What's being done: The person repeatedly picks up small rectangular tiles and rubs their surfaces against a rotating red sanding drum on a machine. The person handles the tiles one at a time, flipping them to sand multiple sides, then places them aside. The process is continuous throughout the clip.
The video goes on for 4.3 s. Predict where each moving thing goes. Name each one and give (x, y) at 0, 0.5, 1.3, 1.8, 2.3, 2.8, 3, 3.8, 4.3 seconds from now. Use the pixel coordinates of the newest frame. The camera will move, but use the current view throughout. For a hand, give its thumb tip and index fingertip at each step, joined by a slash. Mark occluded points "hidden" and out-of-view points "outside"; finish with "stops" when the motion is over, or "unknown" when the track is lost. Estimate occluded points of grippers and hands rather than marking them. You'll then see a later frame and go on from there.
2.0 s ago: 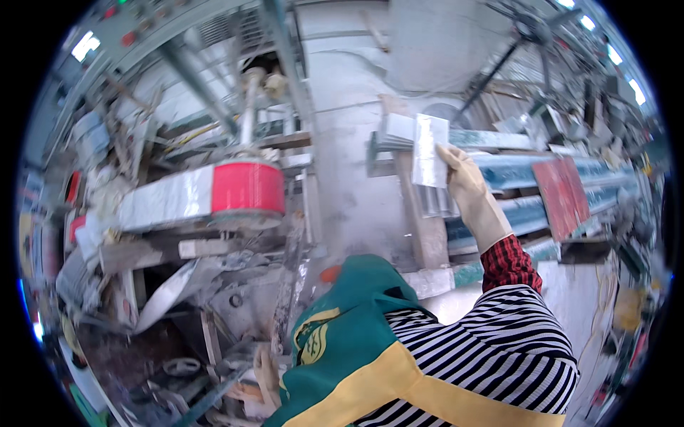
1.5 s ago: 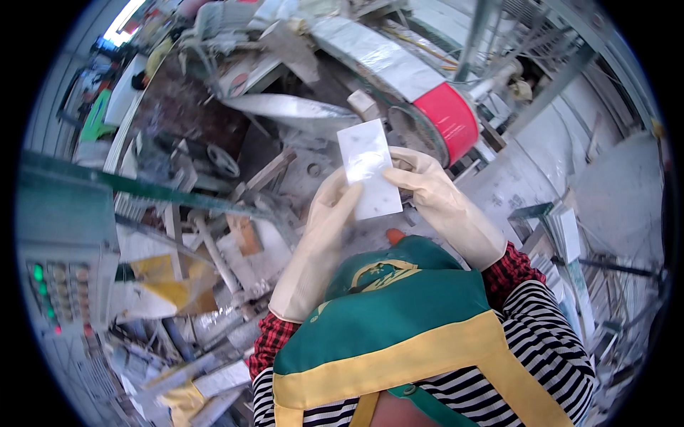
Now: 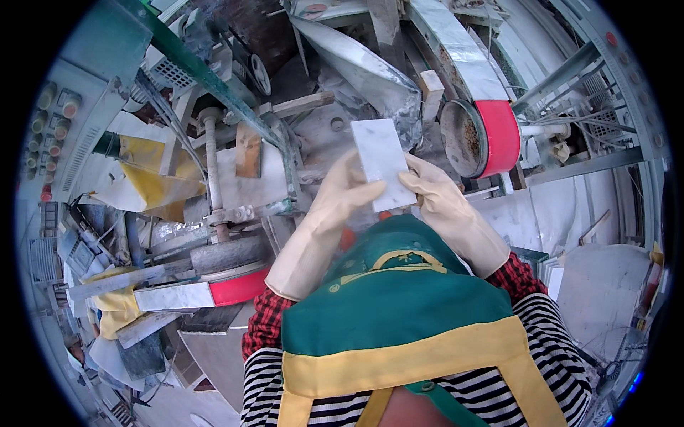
white marble tile: (383, 163) (391, 154) (498, 105) (493, 92) stops
white marble tile: hidden hidden hidden hidden (355, 135) (415, 145) (415, 158) (388, 150) (386, 151)
left hand: (386, 185)/(376, 147) (240, 199)/(222, 195) (204, 276)/(192, 286) (208, 271)/(189, 277) (351, 180)/(327, 138) (380, 157)/(388, 149) (378, 164)/(390, 155) (374, 162)/(355, 129) (350, 150)/(356, 139)
right hand: (405, 174)/(383, 160) (414, 164)/(397, 151) (491, 123)/(500, 117) (505, 124)/(504, 117) (354, 168)/(352, 142) (406, 166)/(395, 151) (408, 131)/(399, 126) (402, 181)/(385, 166) (393, 188)/(384, 170)

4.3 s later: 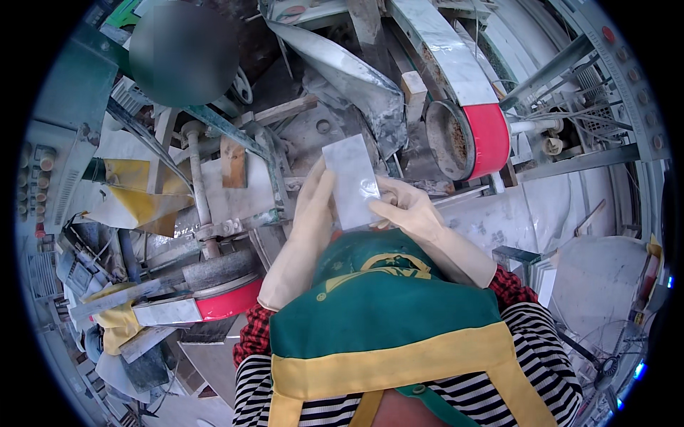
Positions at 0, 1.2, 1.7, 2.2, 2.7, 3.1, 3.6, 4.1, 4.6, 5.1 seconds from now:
white marble tile: (353, 181) (480, 110) (484, 105) stops
white marble tile: hidden (181, 311) (187, 314) (233, 275) (369, 169) (365, 181) (349, 177) (364, 182) (493, 123) (490, 118)
left hand: (326, 167)/(334, 153) (198, 289)/(177, 299) (204, 304)/(191, 308) (267, 223)/(238, 196) (359, 189)/(352, 157) (356, 194)/(358, 165) (343, 191)/(333, 159) (343, 170)/(318, 142) (201, 272)/(178, 276) (206, 294)/(185, 301)
right hand: (371, 205)/(363, 184) (473, 130)/(473, 128) (476, 120)/(477, 126) (473, 119)/(479, 116) (377, 181)/(367, 152) (382, 150)/(377, 133) (369, 203)/(364, 174) (382, 200)/(368, 174) (481, 138)/(492, 128) (477, 129)/(483, 130)

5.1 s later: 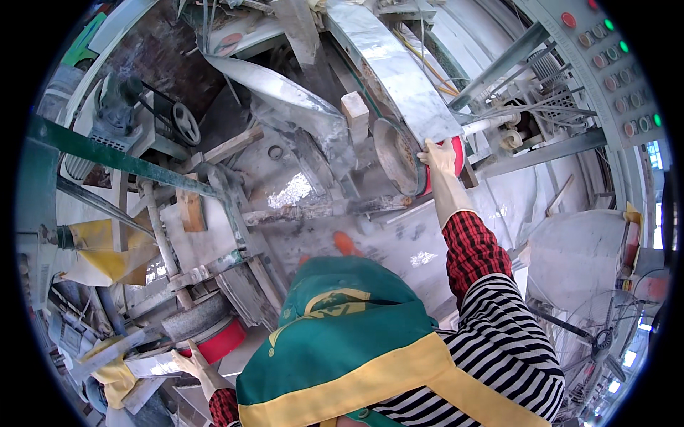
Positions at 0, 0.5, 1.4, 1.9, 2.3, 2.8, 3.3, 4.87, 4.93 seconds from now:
white marble tile: (169, 363) (169, 363) (175, 364) (199, 366) (227, 312) (246, 317) (206, 340) (438, 135) (437, 135)
left hand: (189, 341)/(172, 350) (179, 339)/(176, 347) (180, 337)/(174, 360) (208, 346)/(193, 351) (242, 290)/(235, 260) (260, 296)/(252, 262) (245, 314)/(226, 270) (203, 338)/(179, 340) (204, 337)/(180, 340)
right hand: (427, 140)/(434, 140) (432, 152)/(446, 143) (367, 211)/(362, 197) (354, 220)/(348, 206) (279, 265)/(265, 237) (258, 226)/(248, 197) (265, 296)/(249, 263) (424, 142)/(432, 138) (424, 142)/(432, 141)

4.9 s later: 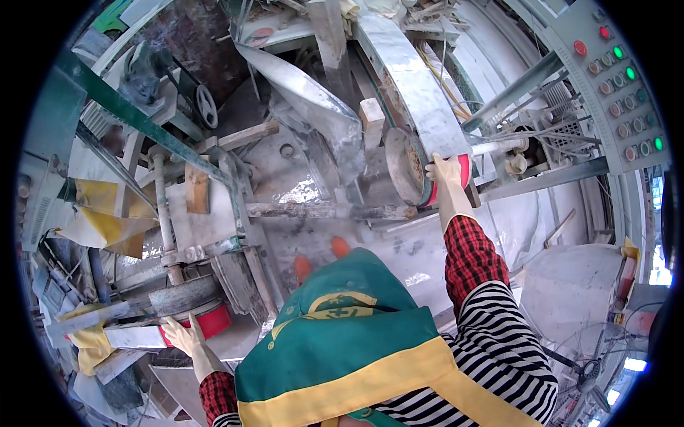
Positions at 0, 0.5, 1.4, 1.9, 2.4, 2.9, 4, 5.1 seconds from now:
white marble tile: (448, 147) (434, 132) stops
white marble tile: (151, 336) (151, 336) (151, 336) (154, 337) (173, 347) (180, 304) (204, 296) (189, 285)
left hand: (189, 316)/(163, 315) (198, 312)/(173, 314) (204, 312)/(179, 314) (163, 314)/(154, 345) (192, 334)/(175, 349) (207, 295)/(205, 264) (249, 289)/(227, 243) (236, 251)/(233, 236)
right hand: (434, 155)/(442, 156) (414, 178)/(430, 163) (360, 235)/(353, 221) (380, 234)/(373, 221) (368, 238)/(361, 226) (251, 272)/(238, 237) (272, 267)/(257, 242) (270, 238)/(259, 225)

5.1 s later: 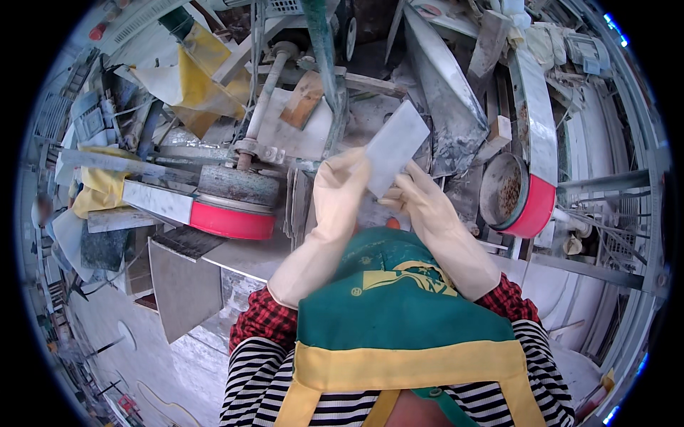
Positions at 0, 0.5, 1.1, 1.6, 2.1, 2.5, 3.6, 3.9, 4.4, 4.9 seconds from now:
white marble tile: (394, 147) (399, 165) (384, 196) (456, 172) (543, 184) (540, 181) (543, 170) stops
white marble tile: hidden hidden hidden (187, 212) (187, 212) (183, 214) (328, 171) (387, 184) (383, 209) (365, 192)
left hand: (368, 165)/(366, 152) (392, 199)/(382, 155) (370, 166)/(367, 145) (225, 173)/(196, 168) (208, 202)/(181, 206) (201, 201)/(174, 212) (342, 193)/(314, 154) (373, 189)/(355, 161) (370, 183)/(372, 185) (355, 179)/(358, 172)
right hand: (407, 172)/(390, 158) (410, 187)/(393, 168) (406, 215)/(382, 193) (454, 192)/(455, 170) (532, 188)/(540, 188) (528, 183)/(529, 191) (379, 189)/(372, 175) (391, 188)/(383, 168) (401, 169)/(397, 170) (383, 215)/(377, 191)

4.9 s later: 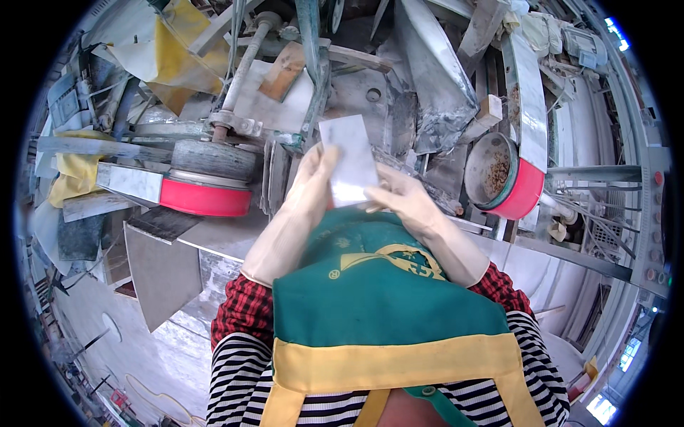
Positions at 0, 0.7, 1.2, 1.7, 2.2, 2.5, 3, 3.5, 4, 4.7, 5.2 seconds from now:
white marble tile: (349, 161) (382, 150) (501, 142) (541, 167) (535, 161) stops
white marble tile: hidden hidden (158, 191) (158, 191) (158, 191) (160, 195) (200, 204) (330, 156) (361, 165) (355, 166) (401, 143)
left hand: (337, 149)/(340, 142) (365, 157)/(355, 135) (234, 161)/(216, 143) (197, 190)/(178, 176) (178, 178)/(148, 185) (170, 174)/(147, 198) (228, 198)/(191, 196) (323, 161)/(306, 140) (349, 170)/(338, 141) (335, 136)/(328, 115) (362, 192)/(348, 150)
right hand: (368, 188)/(361, 163) (394, 175)/(383, 157) (480, 170)/(482, 156) (520, 170)/(527, 174) (524, 178)/(528, 181) (483, 188)/(485, 181) (414, 188)/(411, 177) (346, 177)/(334, 148) (380, 122)/(382, 103) (382, 179)/(357, 162) (419, 158)/(407, 146)

